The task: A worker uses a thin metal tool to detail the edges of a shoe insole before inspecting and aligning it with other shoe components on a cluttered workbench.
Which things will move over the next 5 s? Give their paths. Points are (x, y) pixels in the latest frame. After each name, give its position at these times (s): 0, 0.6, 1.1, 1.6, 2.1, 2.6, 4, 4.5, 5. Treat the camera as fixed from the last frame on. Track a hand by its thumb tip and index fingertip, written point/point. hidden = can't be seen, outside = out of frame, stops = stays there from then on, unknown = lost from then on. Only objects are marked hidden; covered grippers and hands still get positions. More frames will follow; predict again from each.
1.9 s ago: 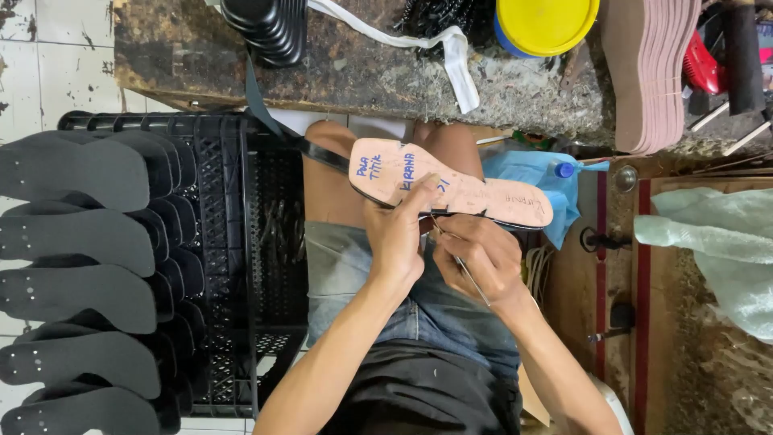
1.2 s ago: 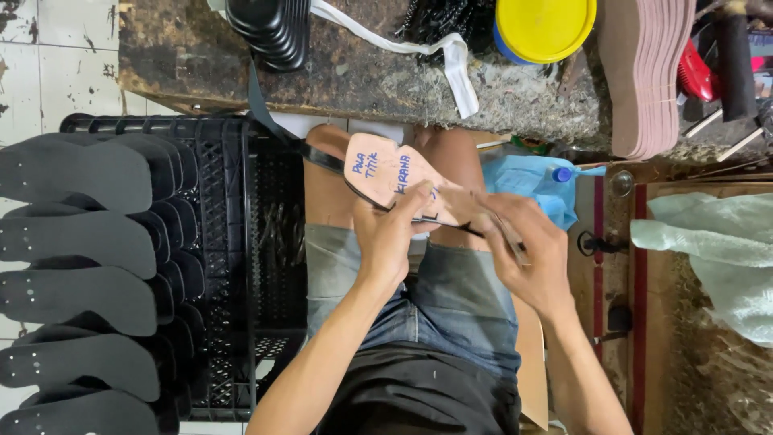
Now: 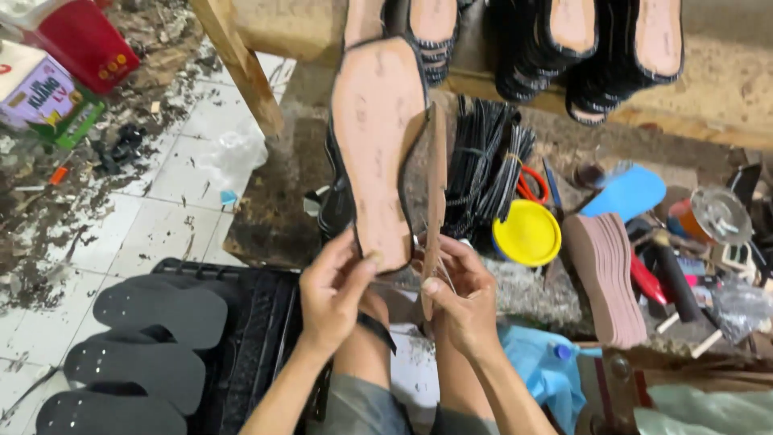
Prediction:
pink insole template with blue writing: (435, 217) (385, 188) (410, 215) (386, 285) (419, 299) (446, 300) (444, 405) (443, 411) (453, 413)
thin metal marking tool: (444, 273) (397, 224) (420, 247) (437, 299) (446, 337) (461, 344) (479, 402) (474, 409) outside
black-edged shoe insole: (378, 151) outside (367, 13) (367, 13) (367, 13) (367, 13) hidden hidden hidden
black-edged shoe insole: (333, 193) (333, 193) (333, 193) (333, 193) (333, 193) (346, 168) (431, 433) outside (447, 434)
left hand: (373, 261)/(359, 228) (348, 23)/(336, 16) (365, 108)/(366, 152) (399, 285)/(397, 273) (433, 313)/(429, 302) (366, 203)/(343, 179) (426, 392)/(408, 359) (426, 399)/(410, 367) (424, 399)/(411, 372)
right hand: (425, 281)/(434, 239) (380, 239)/(389, 208) (402, 254)/(412, 226) (444, 311)/(431, 304) (418, 350)/(433, 308) (437, 349)/(457, 314) outside/(471, 411) outside/(466, 412) (509, 433)/(497, 413)

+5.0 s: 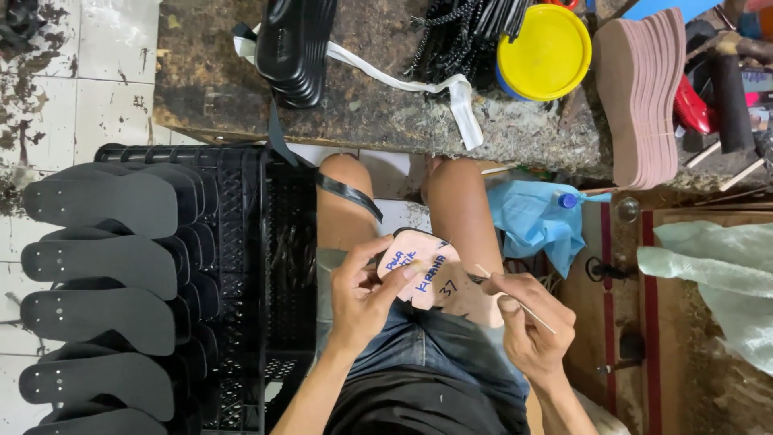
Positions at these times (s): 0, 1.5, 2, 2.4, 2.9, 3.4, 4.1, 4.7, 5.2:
pink insole template with blue writing: (442, 283) (437, 294) (491, 231) (488, 229) (449, 241) (443, 241) (387, 280) (395, 316) (405, 243)
thin metal marking tool: (519, 301) (542, 303) (478, 320) (473, 313) (512, 269) (508, 265) (548, 298) (544, 304) (523, 337)
black-edged shoe insole: (437, 302) (455, 273) (491, 256) (487, 255) (447, 262) (442, 261) (392, 250) (397, 298) (414, 257)
left hand: (410, 271)/(394, 244) (402, 296)/(383, 274) (438, 207)/(405, 197) (436, 203)/(403, 192) (412, 216)/(384, 197) (406, 216)/(375, 195) (424, 300)/(417, 277) (434, 316)/(425, 300) (440, 264)/(406, 221)
right hand: (507, 300)/(494, 279) (489, 292)/(498, 291) (462, 270)/(455, 280) (462, 266)/(451, 275) (497, 258)/(492, 238) (482, 282)/(493, 245) (501, 285)/(492, 276) (486, 304)/(501, 305) (480, 303)/(488, 316)

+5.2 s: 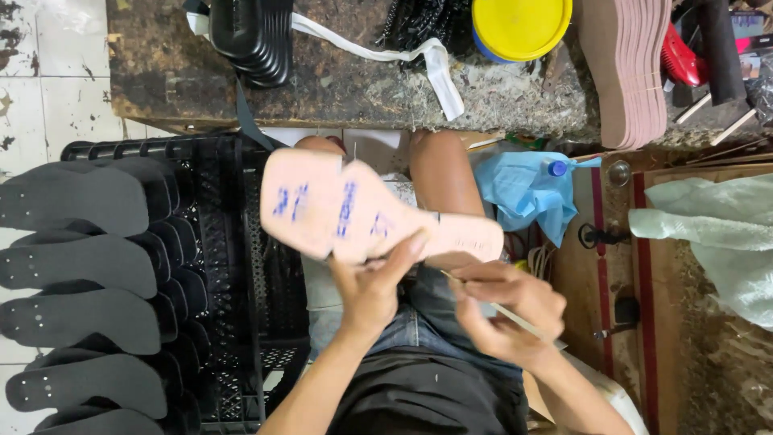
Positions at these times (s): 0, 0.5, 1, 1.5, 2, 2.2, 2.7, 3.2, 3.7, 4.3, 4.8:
pink insole template with blue writing: (380, 222) (417, 193) (413, 190) (406, 215) (406, 208) (420, 196) (436, 194) (434, 192) (438, 194) (435, 193) (405, 204)
thin metal marking tool: (505, 311) (477, 290) (471, 283) (512, 233) (539, 252) (484, 291) (468, 274) (466, 273) (449, 269) (444, 266) (469, 237)
black-edged shoe insole: (386, 236) (408, 222) (404, 219) (402, 240) (404, 232) (422, 220) (435, 218) (435, 216) (437, 217) (434, 214) (404, 236)
left hand: (418, 241)/(380, 199) (448, 197)/(421, 189) (444, 191)/(417, 182) (446, 238)/(413, 207) (388, 200)/(357, 186) (400, 185)/(371, 176) (420, 185)/(391, 178) (419, 182)/(395, 177) (423, 180)/(398, 173) (421, 180)/(397, 172) (411, 199)/(385, 188)
right hand: (460, 279)/(468, 291) (467, 246)/(459, 260) (463, 241)/(453, 254) (465, 240)/(479, 206) (500, 214)/(497, 210) (448, 240)/(441, 246) (453, 233)/(446, 253) (447, 231)/(442, 249) (435, 234)/(427, 250) (431, 232)/(424, 245) (436, 254)/(444, 204)

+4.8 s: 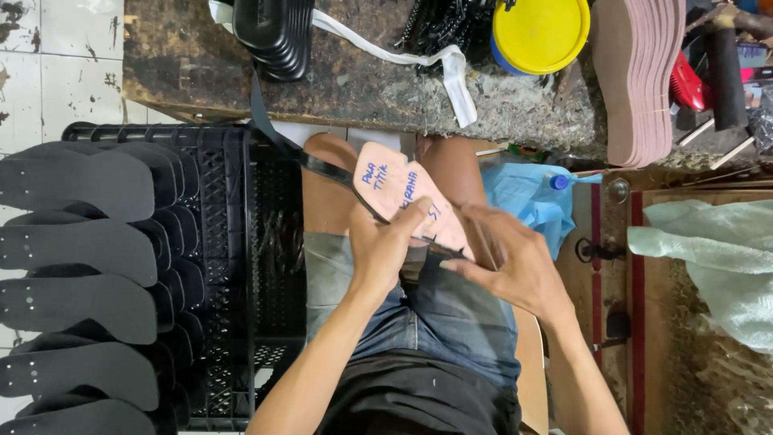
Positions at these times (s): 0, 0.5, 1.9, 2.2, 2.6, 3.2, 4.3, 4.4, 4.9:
pink insole template with blue writing: (423, 208) (457, 154) outside (341, 26) (396, 81) (404, 185) (421, 254) stops
thin metal marking tool: (486, 244) (479, 233) outside (380, 96) (413, 130) (433, 213) (460, 256) stops
black-edged shoe insole: (420, 239) (443, 175) outside outside outside hidden hidden hidden hidden
black-edged shoe insole: (262, 19) (262, 19) (262, 19) (262, 19) outside (371, 185) (406, 277) stops
left hand: (429, 204)/(401, 191) (473, 284)/(450, 218) outside (351, 42)/(352, 36) outside (405, 247)/(395, 191) (403, 249)/(377, 208) stops
right hand: (451, 259)/(463, 211) (456, 248)/(449, 203) outside (348, 115)/(372, 58) (388, 133)/(405, 100) (413, 260)/(427, 211) (441, 295)/(453, 259) stops

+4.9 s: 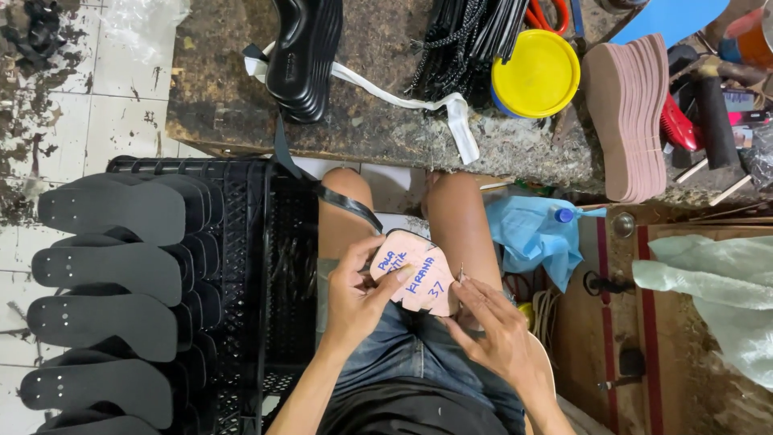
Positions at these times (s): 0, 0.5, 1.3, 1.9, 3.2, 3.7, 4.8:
pink insole template with blue writing: (426, 280) (431, 290) (435, 315) (433, 296) (451, 244) (434, 248) (393, 304)
thin metal marking tool: (461, 280) (502, 300) (503, 286) (512, 295) (514, 292) (499, 269) (529, 302)
black-edged shoe insole: (413, 302) (424, 305) (436, 285) (448, 273) (442, 268) (431, 267) (399, 271)
left hand: (407, 274)/(386, 240) (406, 276)/(388, 247) (403, 314)/(389, 290) (405, 296)/(384, 264) (416, 220)/(387, 199) (403, 228)/(374, 204) (441, 311)/(434, 292)
right hand: (444, 320)/(457, 287) (483, 298)/(485, 283) (465, 285)/(475, 292) (477, 291)/(483, 288) (490, 261)/(477, 257) (475, 285)/(484, 247) (476, 300)/(485, 302)

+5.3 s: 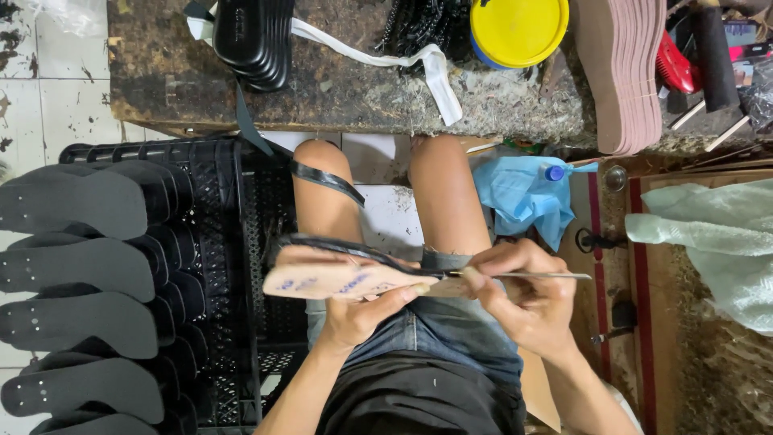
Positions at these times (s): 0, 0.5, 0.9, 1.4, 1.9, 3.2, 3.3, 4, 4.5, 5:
pink insole template with blue writing: (368, 282) (417, 197) (418, 195) (401, 206) (399, 226) (438, 199) (440, 199) (436, 199) (408, 208) (406, 136)
thin metal marking tool: (525, 275) (482, 292) (483, 283) (519, 245) (508, 240) (461, 275) (455, 273) (447, 270) (470, 240) (447, 203)
black-edged shoe insole: (368, 256) (410, 226) (411, 221) (396, 234) (396, 251) (436, 222) (439, 224) (435, 224) (404, 237) (387, 146)
left hand: (422, 296)/(416, 284) (449, 199)/(420, 189) (456, 194)/(424, 189) (441, 214)/(411, 201) (390, 227)/(363, 205) (422, 191)/(398, 182) (424, 191)/(402, 180) (423, 190)/(402, 178) (416, 207)/(383, 185) (421, 262)/(398, 187)
right hand: (468, 271)/(478, 275) (463, 245)/(458, 261) (467, 240)/(460, 253) (498, 216)/(492, 199) (471, 225)/(476, 205) (444, 244)/(440, 263) (442, 242)/(436, 259) (433, 239)/(428, 254) (432, 262)/(437, 210) (412, 226)/(426, 174)

